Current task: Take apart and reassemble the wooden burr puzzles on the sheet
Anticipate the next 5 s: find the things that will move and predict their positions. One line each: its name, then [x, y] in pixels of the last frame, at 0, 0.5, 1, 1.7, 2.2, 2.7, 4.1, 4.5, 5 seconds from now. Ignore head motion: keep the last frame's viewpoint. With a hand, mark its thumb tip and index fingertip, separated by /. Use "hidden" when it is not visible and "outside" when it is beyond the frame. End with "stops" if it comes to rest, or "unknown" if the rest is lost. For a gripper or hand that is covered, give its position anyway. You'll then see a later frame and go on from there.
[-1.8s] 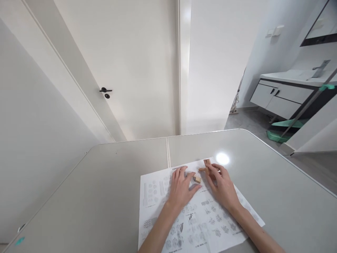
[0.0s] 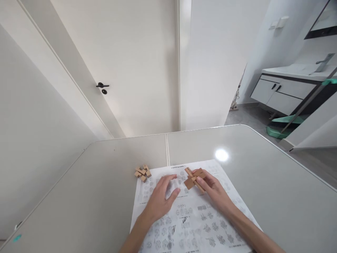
brown wooden slat with closed slot: [194, 179] [184, 179] [184, 182] [185, 184] [185, 192] [187, 186] [175, 176] [175, 177] [177, 182]
brown notched wooden slat marked 2: hidden [185, 195] [185, 194] [186, 195] [193, 197] [193, 194] [191, 177] [190, 179] [183, 184]
brown C-notched wooden slat: hidden [191, 186] [191, 186] [191, 186] [186, 189] [195, 169] [197, 170] [193, 174] hidden
left hand: [178, 190]/[179, 175] [188, 191]/[185, 178] [193, 204]/[184, 174] [191, 205]/[184, 177] [193, 207]/[188, 176] [190, 194]/[188, 185] [177, 180]/[175, 171] [177, 184]/[177, 170] [188, 195]/[185, 173]
right hand: [198, 177]/[192, 175] [192, 187]/[189, 187] [194, 187]/[189, 188] [194, 187]/[190, 188] [193, 187]/[193, 189] [200, 177]/[200, 179] [206, 172]/[203, 169] [199, 178]/[195, 173] [195, 188]/[187, 184]

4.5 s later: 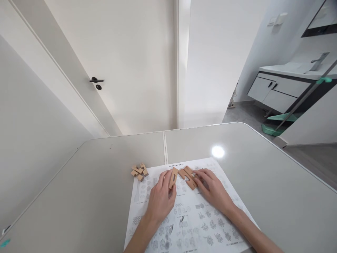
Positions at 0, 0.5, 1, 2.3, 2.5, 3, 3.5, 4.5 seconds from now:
light wooden burr puzzle pieces: [140, 172] [140, 172] [140, 172] [140, 172] [140, 172] [140, 172] [140, 172] [128, 172]
brown wooden slat with closed slot: [173, 178] [175, 183] hidden [139, 179] stops
brown notched wooden slat marked 2: [187, 179] [181, 184] hidden [146, 181] stops
brown C-notched wooden slat: [191, 174] hidden hidden [155, 177] stops
left hand: [174, 185]/[175, 170] [186, 196]/[183, 173] [165, 180]/[171, 168] [173, 201]/[172, 209] [173, 201]/[172, 209] [173, 201]/[172, 208] [173, 201]/[172, 208] [137, 171]/[125, 167]
right hand: [198, 178]/[193, 173] [194, 189]/[185, 185] [195, 188]/[187, 183] [197, 185]/[193, 191] stops

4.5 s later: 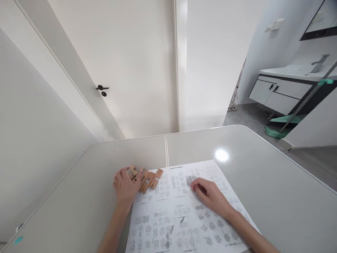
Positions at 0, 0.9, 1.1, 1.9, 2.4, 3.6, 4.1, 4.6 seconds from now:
light wooden burr puzzle pieces: [132, 174] [131, 170] [142, 169] [209, 221] [213, 242] hidden hidden outside
left hand: [140, 172]/[129, 168] [134, 171]/[131, 166] [147, 172]/[143, 166] [181, 210]/[175, 193] [172, 215]/[172, 215] outside/[211, 247] [198, 245]/[199, 230] [190, 225]/[187, 202]
right hand: [197, 187]/[193, 192] [197, 186]/[193, 191] [196, 185]/[193, 191] [196, 196]/[196, 198] [196, 201]/[196, 199] [216, 248]/[204, 243] [212, 249]/[202, 228] [206, 218]/[202, 230]

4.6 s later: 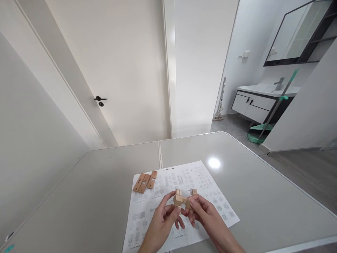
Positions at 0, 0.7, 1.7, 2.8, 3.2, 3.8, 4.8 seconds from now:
light wooden burr puzzle pieces: [182, 200] [172, 188] [173, 188] [172, 193] [172, 193] [170, 192] [165, 192]
left hand: [180, 206]/[178, 194] [170, 191]/[174, 190] [174, 195]/[176, 194] [174, 197]/[180, 199] [173, 196]/[179, 199] [171, 195]/[175, 201] [164, 189]/[168, 196]
right hand: [191, 198]/[189, 210] [184, 200]/[185, 204] [181, 193]/[176, 188] [182, 202]/[174, 197] [181, 202]/[176, 199] [177, 202]/[174, 197] [184, 212]/[183, 191]

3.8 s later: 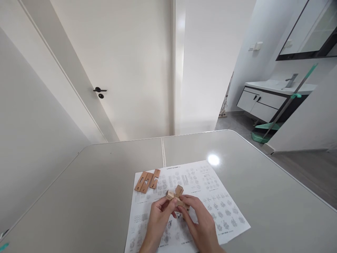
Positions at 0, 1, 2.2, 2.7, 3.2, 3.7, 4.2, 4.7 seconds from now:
light wooden burr puzzle pieces: [176, 196] [170, 195] [181, 204] [181, 205] [181, 208] [179, 209] [185, 217] [185, 217]
left hand: [178, 199]/[181, 205] [169, 192]/[173, 200] [179, 202]/[181, 195] [180, 207]/[180, 196] [186, 222]/[184, 195] [183, 222]/[184, 196] [190, 235]/[189, 195] [188, 234]/[190, 203]
right hand: [184, 208]/[182, 202] [190, 216]/[190, 194] [191, 197]/[186, 199] [189, 206]/[189, 204] [188, 211]/[186, 205] [186, 215]/[183, 209] [191, 207]/[188, 212] [190, 209]/[194, 219]

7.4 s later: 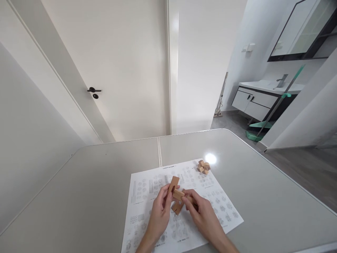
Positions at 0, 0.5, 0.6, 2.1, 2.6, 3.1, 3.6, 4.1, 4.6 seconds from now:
brown wooden slat with closed slot: [173, 187] [172, 189] [174, 190] [173, 188] [175, 190] [174, 188] [177, 190] [175, 192] [162, 191]
brown notched wooden slat marked 2: [184, 197] [182, 194] [183, 194] [179, 199] [179, 200] [177, 198] [175, 192] [174, 195] [167, 198]
left hand: [172, 192]/[175, 184] [175, 198]/[176, 186] [175, 199]/[176, 186] [170, 196]/[173, 184] [171, 199]/[176, 186] [171, 197]/[173, 184] [174, 200]/[178, 187] [169, 194]/[170, 182] [158, 187]/[167, 187]
right hand: [184, 197]/[181, 200] [182, 194]/[182, 201] [183, 193]/[183, 200] [181, 202]/[182, 216] [180, 201]/[179, 212] [179, 198]/[177, 208] [179, 198]/[175, 202] [178, 199]/[176, 208] [179, 214]/[183, 188]

